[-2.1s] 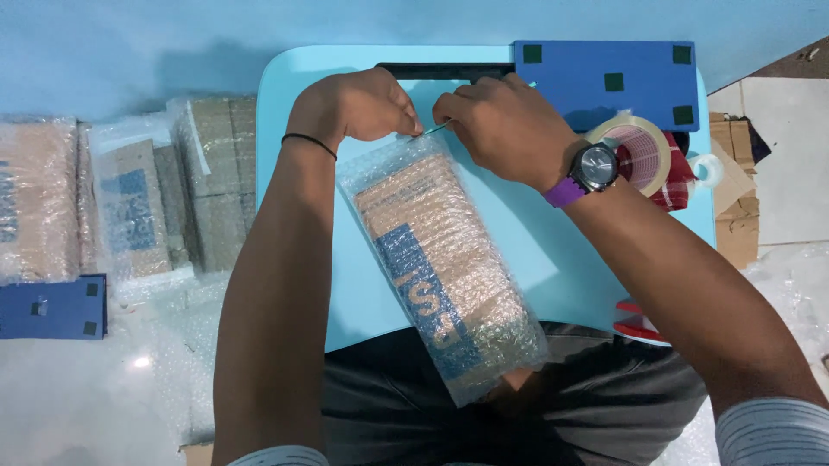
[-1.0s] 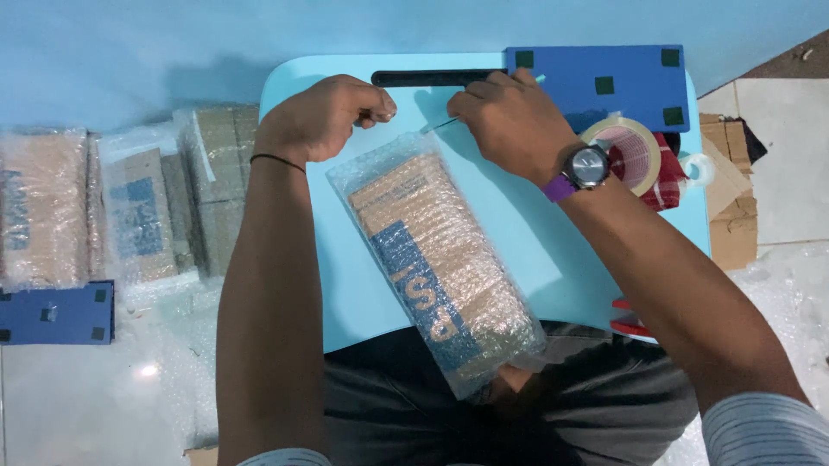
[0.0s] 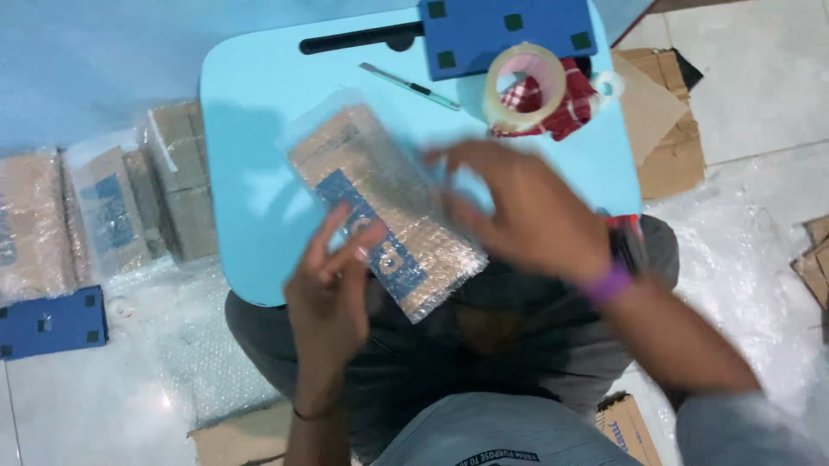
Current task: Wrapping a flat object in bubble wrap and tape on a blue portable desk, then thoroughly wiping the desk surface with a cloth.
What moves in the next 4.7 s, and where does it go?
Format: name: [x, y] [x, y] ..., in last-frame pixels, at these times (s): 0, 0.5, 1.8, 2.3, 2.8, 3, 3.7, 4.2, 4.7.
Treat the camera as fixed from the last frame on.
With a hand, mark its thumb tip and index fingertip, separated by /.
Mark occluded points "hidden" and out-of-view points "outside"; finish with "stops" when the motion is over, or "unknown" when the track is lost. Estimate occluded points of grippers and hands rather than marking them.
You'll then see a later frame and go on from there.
bubble-wrapped cardboard package: [385, 210] [385, 210] [373, 242] [423, 260] [412, 250] [406, 249] [397, 236] [418, 240] [462, 310]
left hand: [364, 250]/[356, 212] [523, 368]/[490, 282] [273, 280]/[295, 265] [300, 292]/[325, 271] [306, 308]/[272, 284] [408, 260]/[381, 218] [426, 279]/[384, 232] [403, 282]/[402, 251] [438, 359]/[436, 319]
right hand: [446, 200]/[441, 171] [538, 333]/[532, 321] [561, 323]/[573, 264] [521, 252]/[507, 225] [533, 283]/[550, 239] [447, 267]/[456, 218] [470, 227]/[474, 174] [547, 302]/[544, 260] [504, 320]/[480, 311]

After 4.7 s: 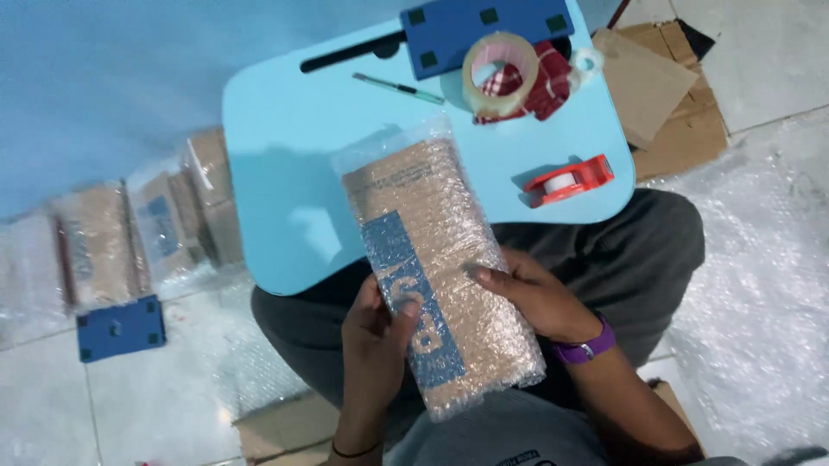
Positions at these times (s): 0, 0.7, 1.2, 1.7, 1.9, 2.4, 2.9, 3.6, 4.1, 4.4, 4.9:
bubble-wrapped cardboard package: [438, 268] [387, 216] [415, 198] [414, 192] [394, 186] [386, 188] [377, 180] stops
red tape dispenser: [569, 181] [569, 181] [569, 181] [569, 181] [569, 181] [569, 181] [556, 181] [548, 124] [526, 108] [512, 112] [527, 139]
left hand: [413, 311]/[411, 275] [412, 265]/[357, 226] [463, 291]/[446, 226] [393, 245]/[384, 201] [384, 250]/[364, 210] [402, 243]/[384, 192] [488, 238]/[484, 187] [475, 328]/[474, 324] [476, 348]/[473, 341] [471, 343]/[478, 330] [472, 319]/[464, 286]
right hand: [481, 276]/[462, 273] [498, 230]/[483, 207] [517, 226]/[527, 205] [534, 228]/[538, 200] [564, 210]/[571, 188] [574, 177]/[601, 121] [566, 204]/[586, 146] [549, 152]/[581, 106] [549, 133]/[554, 97] [539, 143]/[555, 104] [547, 176]/[563, 145]

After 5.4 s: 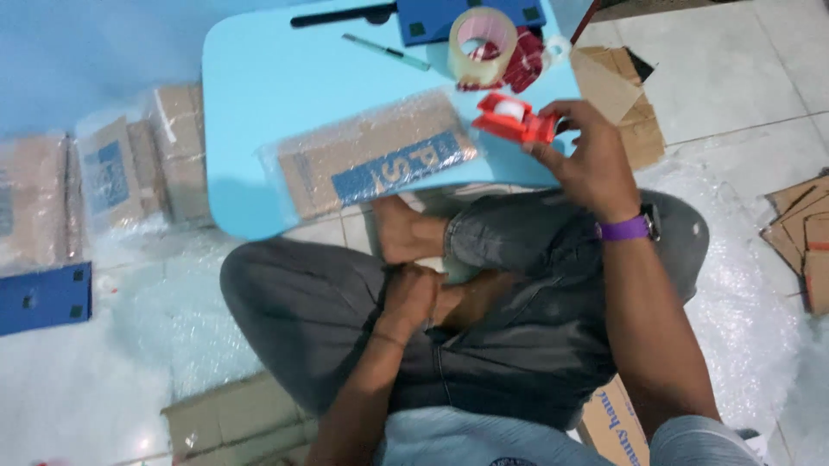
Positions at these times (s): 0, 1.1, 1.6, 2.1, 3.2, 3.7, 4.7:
red tape dispenser: [516, 122] [296, 130] [203, 142] [206, 135] [237, 135] [360, 151] [407, 179]
left hand: [439, 277]/[436, 286] [330, 136]/[274, 101] [229, 130]/[183, 128] [228, 122]/[191, 122] [267, 141]/[222, 120] [376, 174]/[352, 114] [416, 209]/[401, 152]
right hand: [529, 149]/[544, 114] [456, 204]/[460, 206] [464, 217]/[463, 220] [472, 232]/[468, 235] [434, 256]/[425, 262] [477, 179]/[452, 164] [494, 157]/[504, 156]

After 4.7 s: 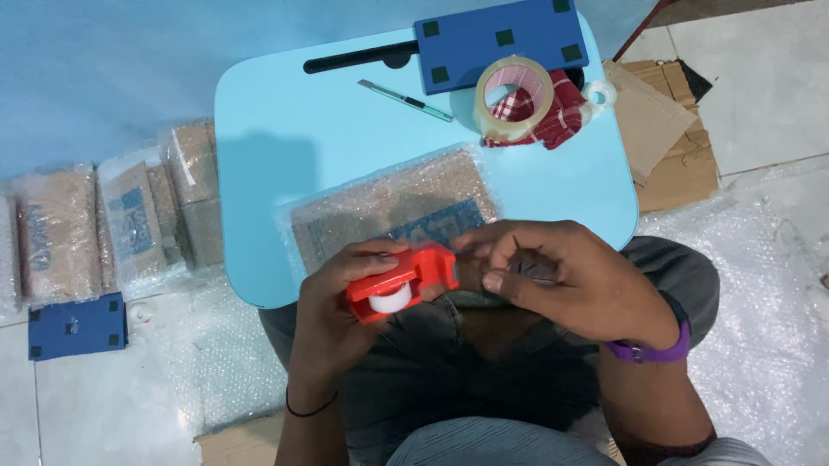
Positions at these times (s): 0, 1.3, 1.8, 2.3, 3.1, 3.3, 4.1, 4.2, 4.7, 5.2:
red tape dispenser: [402, 281] [597, 175] [581, 171] stops
strip of clear tape: hidden [673, 272] [549, 272] [479, 283] [498, 255] [494, 258] [519, 246] [508, 244] [479, 306] [473, 261]
left hand: [410, 314]/[394, 265] [582, 198]/[578, 156] [534, 275]/[530, 268] [461, 289]/[450, 277] [363, 209]/[345, 183] [364, 214]/[343, 189] [372, 261]/[362, 238] [400, 279]/[380, 246] [477, 325]/[479, 290] [468, 279]/[478, 280]
right hand: [492, 285]/[503, 284] [705, 258]/[694, 264] [573, 262]/[543, 276] [500, 310]/[492, 273] [516, 271]/[520, 247] [521, 276]/[524, 250] [538, 260]/[541, 252] [526, 264]/[527, 254] [497, 317]/[495, 302] [487, 255]/[478, 245]

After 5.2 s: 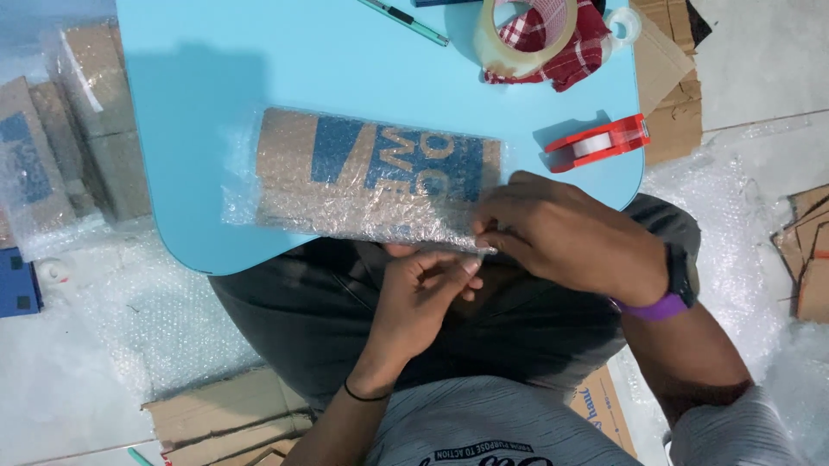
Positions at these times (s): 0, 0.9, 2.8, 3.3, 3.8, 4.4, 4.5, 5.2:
bubble-wrapped cardboard package: [370, 179] [369, 181] [391, 171] stops
strip of clear tape: [479, 249] [470, 214] hidden hidden hidden hidden hidden hidden
left hand: [472, 268]/[480, 268] [467, 269]/[472, 225] [533, 266]/[535, 194] unknown
right hand: [497, 243]/[487, 231] [479, 202]/[481, 187] [635, 183]/[690, 126] [681, 190]/[764, 146] [685, 207]/[756, 168] [685, 208]/[745, 177] [692, 206]/[741, 179] [710, 209]/[765, 187]

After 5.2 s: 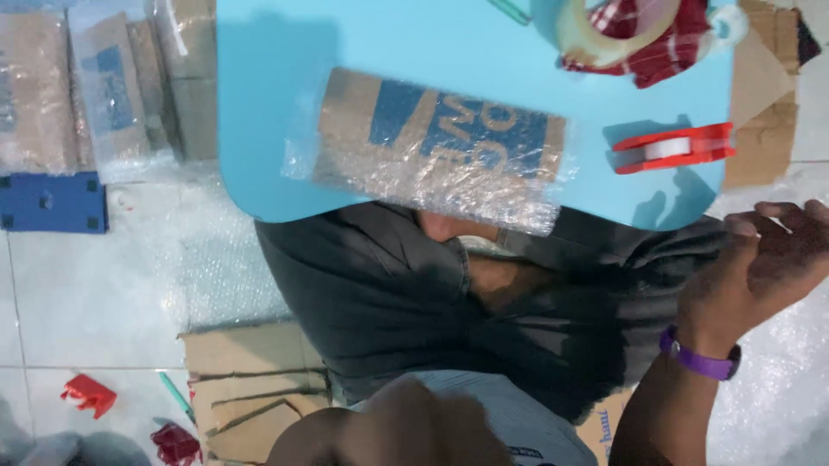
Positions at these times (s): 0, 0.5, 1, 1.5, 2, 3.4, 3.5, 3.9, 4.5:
bubble-wrapped cardboard package: [434, 151] [434, 151] [407, 163] [408, 196] [393, 180] [427, 210] [424, 213] [450, 141] [403, 146]
right hand: [745, 223]/[808, 203] [712, 223]/[757, 204] [455, 190]/[448, 133] [387, 201]/[393, 137] [363, 139]/[372, 117] [509, 118]/[483, 141] [511, 121]/[488, 142] [589, 137]/[561, 124] [467, 222]/[465, 210]

